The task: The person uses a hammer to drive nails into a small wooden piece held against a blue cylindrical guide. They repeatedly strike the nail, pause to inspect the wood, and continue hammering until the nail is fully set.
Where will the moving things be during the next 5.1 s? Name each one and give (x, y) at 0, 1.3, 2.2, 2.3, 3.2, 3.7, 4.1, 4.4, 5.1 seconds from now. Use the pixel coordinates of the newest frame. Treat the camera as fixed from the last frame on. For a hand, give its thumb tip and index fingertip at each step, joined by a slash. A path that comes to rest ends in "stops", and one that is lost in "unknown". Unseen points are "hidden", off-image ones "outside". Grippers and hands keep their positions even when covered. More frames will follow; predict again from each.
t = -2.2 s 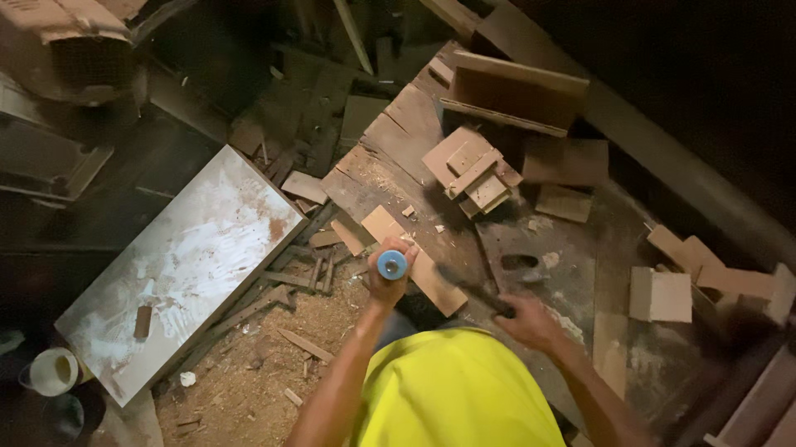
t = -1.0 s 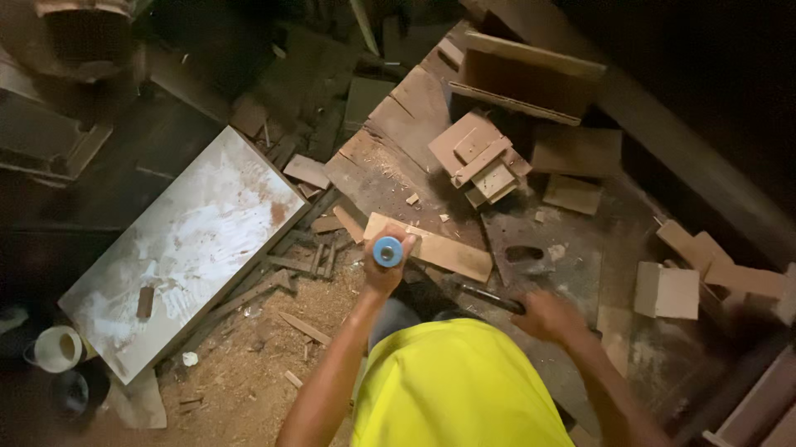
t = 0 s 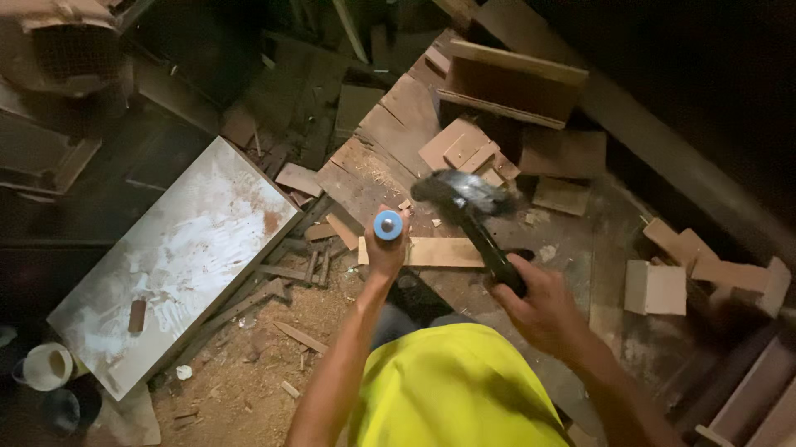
black claw hammer: (485, 242) (472, 245) (499, 250) (464, 261) (475, 254) (499, 234) (528, 242) (517, 256) (526, 163)
chisel with blue handle: (388, 227) (409, 233) stops
left hand: (408, 214)/(402, 225) (421, 222)/(414, 229) (427, 223)/(420, 222) (427, 222)/(427, 216) (428, 223)/(423, 225) (430, 219)/(418, 227) stops
right hand: (495, 287)/(499, 284) (490, 295)/(497, 281) (494, 293)/(502, 274) (491, 301)/(496, 280) (510, 288)/(506, 276) (475, 305)/(501, 301) (525, 328)/(526, 332) (522, 334)/(512, 338) (497, 258)/(534, 264)

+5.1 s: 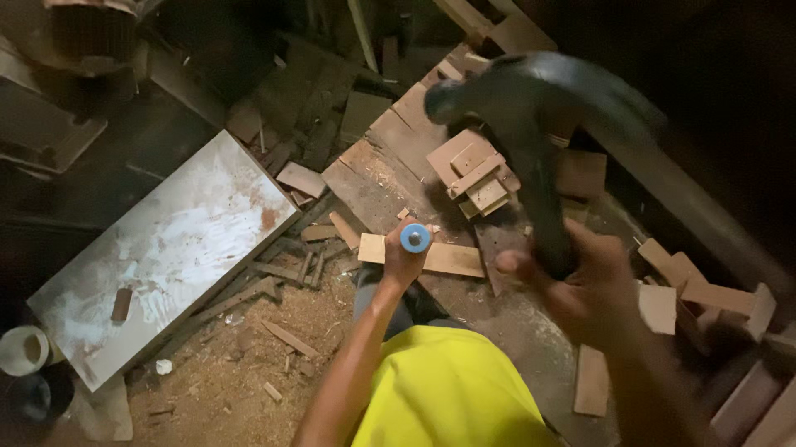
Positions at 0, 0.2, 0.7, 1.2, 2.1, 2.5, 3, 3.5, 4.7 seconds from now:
black claw hammer: (539, 180) (531, 240) (484, 272) (470, 271) (477, 257) (479, 288) stops
chisel with blue handle: (415, 238) (418, 240) (414, 246) (409, 240) (411, 245) (408, 254) (392, 292) (358, 254) (375, 238)
left hand: (430, 228)/(419, 236) (433, 230)/(422, 236) (428, 235)/(423, 234) (429, 231)/(423, 236) (430, 232)/(421, 240) (425, 241)/(416, 245) (406, 294)/(400, 299) (382, 244)/(370, 244) (398, 228)/(390, 231)
right hand: (506, 269)/(542, 277) (485, 261)/(491, 277) (475, 289)/(471, 283) (491, 301)/(482, 291) (475, 284)/(479, 287) (466, 296)/(491, 320) (481, 284)/(493, 315) stops

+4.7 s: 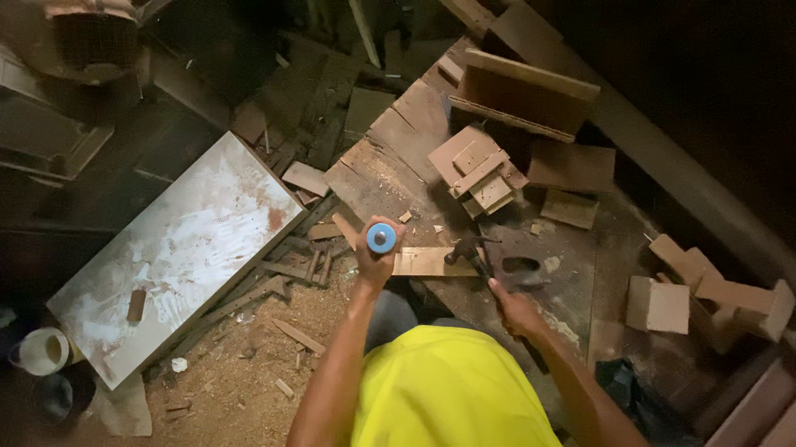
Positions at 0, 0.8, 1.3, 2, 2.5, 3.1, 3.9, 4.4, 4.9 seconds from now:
black claw hammer: (491, 284) (516, 261) (476, 250) (466, 255) (457, 265) (459, 255) (450, 282) (462, 263) (463, 276)
chisel with blue handle: (381, 238) (400, 233) (394, 238) (415, 252) (418, 255) (403, 248) (413, 237) (403, 246) (402, 247)
left hand: (404, 228)/(395, 231) (422, 224)/(411, 227) (411, 229)/(407, 231) (430, 239)/(426, 235) (433, 240)/(429, 241) (424, 234)/(418, 228) (428, 230)/(421, 239) (421, 232)/(417, 230) (422, 233)/(420, 232)
right hand: (493, 281)/(507, 314) (479, 275)/(487, 269) (484, 288)/(477, 279) (513, 291)/(512, 280) (507, 299)/(490, 275) (497, 299)/(500, 295) (498, 308)/(488, 291) (495, 298)/(491, 288) (470, 296)/(465, 274)

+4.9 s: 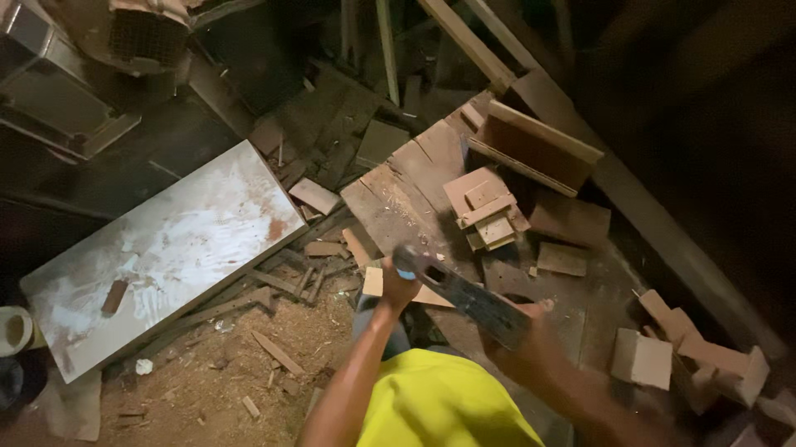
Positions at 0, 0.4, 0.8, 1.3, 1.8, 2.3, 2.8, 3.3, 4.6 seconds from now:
black claw hammer: (470, 300) (471, 283) (462, 278) (488, 298) (483, 293) (524, 271) (521, 288) (532, 314) hidden
chisel with blue handle: (405, 272) (409, 263) (412, 265) (406, 261) (407, 264) (384, 259) (306, 282) (345, 288) hidden
small notched wooden board: (424, 291) (424, 291) (424, 291) (424, 291) (424, 291) (424, 291) (424, 291) (411, 300) (488, 357)
left hand: (426, 261)/(424, 260) (427, 263)/(416, 265) (432, 259)/(428, 256) (425, 258)/(422, 253) (429, 263)/(422, 256) (407, 252)/(402, 257) (331, 263)/(327, 273) (362, 292)/(354, 287) (356, 341)/(438, 298)
right hand: (475, 320)/(471, 300) (503, 322)/(493, 288) (496, 322)/(492, 306) (489, 322)/(486, 306) (487, 317)/(488, 308) (519, 297)/(529, 314) (527, 315)/(543, 309) (433, 322)/(426, 283) (504, 405)/(515, 302)

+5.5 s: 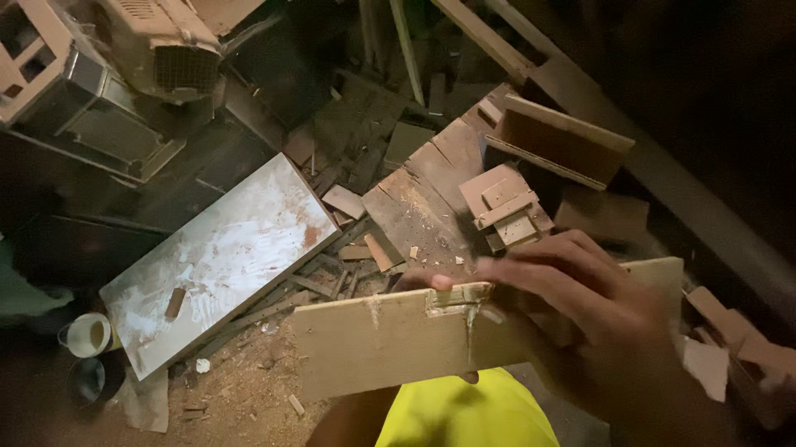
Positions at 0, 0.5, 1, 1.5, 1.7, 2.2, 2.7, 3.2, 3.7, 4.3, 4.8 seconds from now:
chisel with blue handle: hidden (390, 297) (396, 280) (393, 284) (393, 287) (388, 295) (391, 299) hidden hidden hidden hidden
small notched wooden board: (489, 327) (480, 325) (485, 319) (473, 325) (473, 331) (483, 336) (491, 350) (500, 351) (476, 345) (484, 349) (474, 348)
left hand: (385, 347)/(440, 283) (390, 364)/(439, 288) (400, 384)/(431, 287) (372, 321)/(431, 290) (391, 358)/(428, 290) (394, 374)/(435, 297) (393, 387)/(441, 301) (419, 408)/(461, 303) (414, 400)/(448, 313) (412, 377)/(429, 305) (455, 392)/(430, 305)
right hand: (490, 315)/(492, 273) (490, 316)/(492, 290) (495, 324)/(502, 299) (516, 288)/(508, 272) (494, 305)/(487, 270) (483, 335)/(487, 316) (506, 322)/(496, 302) (514, 317)/(508, 300) (481, 392)/(476, 291) (493, 391)/(475, 304) (485, 344)/(480, 297)

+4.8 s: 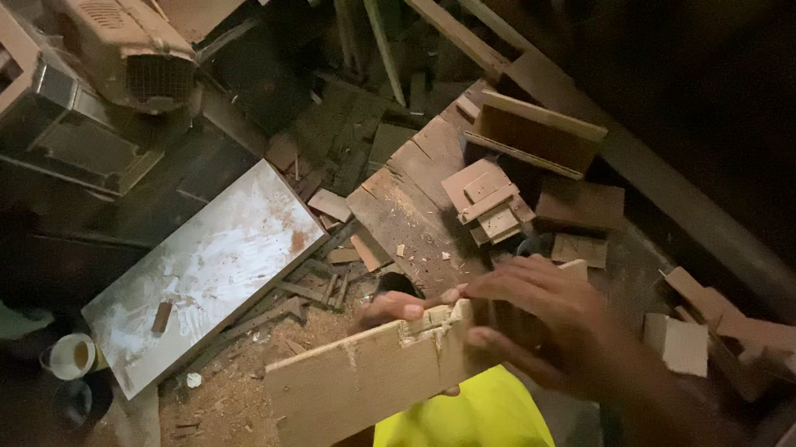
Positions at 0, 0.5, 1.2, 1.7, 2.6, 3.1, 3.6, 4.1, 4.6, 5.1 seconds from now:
chisel with blue handle: hidden hidden hidden hidden (404, 273) (336, 236) (403, 233) (419, 249) (424, 250) (428, 249)
small notched wooden board: (435, 354) (446, 322) (459, 299) (459, 293) (476, 240) (457, 257) (431, 279) stops
left hand: (444, 391)/(416, 306) (410, 359)/(410, 289) (424, 318)/(418, 261) (429, 297)/(416, 249) (439, 264)/(421, 225) (362, 215)/(363, 221) (427, 227)/(418, 238) (446, 246)/(434, 253) (450, 247)/(436, 256) (455, 245)/(435, 257)
right hand: (470, 342)/(463, 295) (472, 298)/(473, 276) (477, 270)/(495, 266) (483, 258)/(486, 252) (490, 217)/(497, 219) (458, 249)/(463, 249) (459, 274)/(458, 261) (455, 303)/(459, 283) (452, 311)/(456, 286) (446, 308)/(459, 286)

